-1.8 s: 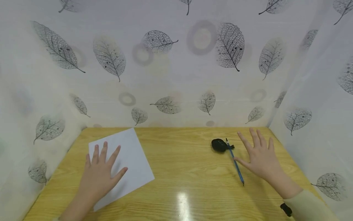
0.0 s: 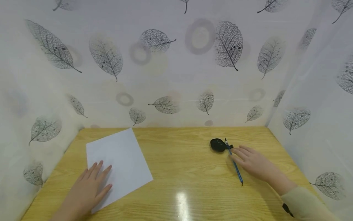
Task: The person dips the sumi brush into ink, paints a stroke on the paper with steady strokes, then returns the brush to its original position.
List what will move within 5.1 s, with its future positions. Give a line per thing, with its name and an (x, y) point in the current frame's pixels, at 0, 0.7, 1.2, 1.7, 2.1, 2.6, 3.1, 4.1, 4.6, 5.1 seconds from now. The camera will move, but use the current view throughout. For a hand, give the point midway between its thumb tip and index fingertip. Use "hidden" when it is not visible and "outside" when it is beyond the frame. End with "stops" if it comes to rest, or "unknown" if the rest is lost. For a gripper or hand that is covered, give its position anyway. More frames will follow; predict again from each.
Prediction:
white sheet of paper: (116, 162) (116, 162) (116, 162) (117, 163) (122, 164) (126, 165) (133, 165) (148, 164) (156, 164) (163, 163)
blue sumi brush: (234, 161) (234, 161) (234, 161) (233, 161) (234, 161) (233, 161) (232, 159) (232, 154) (230, 152) (230, 149)
left hand: (111, 178) (112, 183) (111, 186) (111, 187) (114, 188) (118, 187) (124, 187) (139, 184) (147, 181) (153, 180)
right hand: (235, 156) (232, 162) (232, 163) (233, 164) (233, 164) (233, 166) (233, 163) (233, 156) (230, 152) (230, 148)

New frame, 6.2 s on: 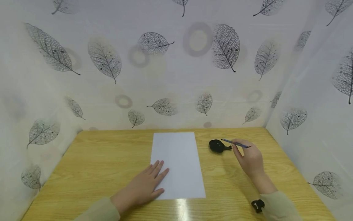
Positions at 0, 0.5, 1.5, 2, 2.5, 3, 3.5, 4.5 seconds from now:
blue sumi brush: (236, 143) (237, 142) (234, 140) (235, 140) (239, 141) (244, 141) (246, 140) (247, 140)
right hand: (233, 142) (235, 142) (233, 141) (234, 140) (240, 139) (244, 139) (247, 139) (247, 139)

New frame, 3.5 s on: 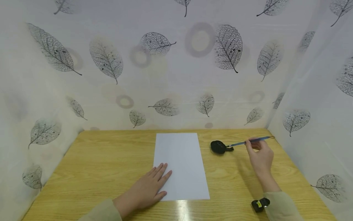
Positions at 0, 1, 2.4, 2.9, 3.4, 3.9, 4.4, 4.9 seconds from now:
blue sumi brush: (248, 142) (249, 142) (251, 142) (252, 139) (246, 136) (234, 135) (220, 137) (211, 139)
right hand: (249, 140) (249, 141) (250, 141) (252, 138) (245, 135) (234, 134) (219, 137) (210, 138)

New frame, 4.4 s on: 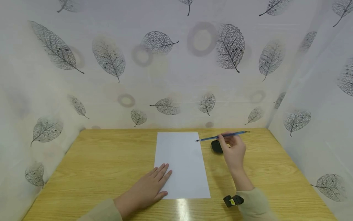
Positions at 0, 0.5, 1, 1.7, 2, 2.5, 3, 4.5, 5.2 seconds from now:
blue sumi brush: (221, 136) (212, 138) (202, 141) (194, 143) (191, 143) (189, 144) (187, 144) (188, 145) (190, 144)
right hand: (220, 136) (212, 137) (200, 140) (192, 142) (190, 143) stops

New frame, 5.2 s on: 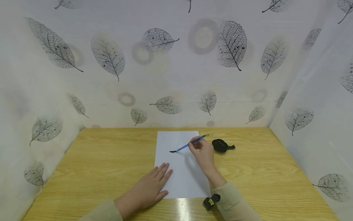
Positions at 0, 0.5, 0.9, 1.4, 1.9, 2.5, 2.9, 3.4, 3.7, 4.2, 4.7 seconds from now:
blue sumi brush: (190, 144) (194, 143) (197, 143) (202, 143) (206, 143) (208, 143) stops
right hand: (189, 143) (193, 143) (197, 143) (201, 142) (204, 142) stops

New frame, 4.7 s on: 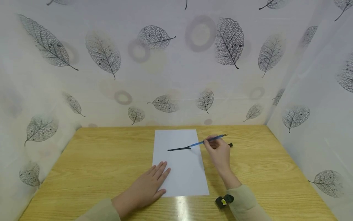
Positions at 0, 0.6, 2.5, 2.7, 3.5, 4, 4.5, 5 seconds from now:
blue sumi brush: (207, 141) (208, 139) (221, 137) (221, 140) (222, 147) (226, 149) (230, 151) (231, 152)
right hand: (205, 141) (206, 138) (218, 137) (219, 139) (221, 146) (224, 149) (229, 150) (231, 152)

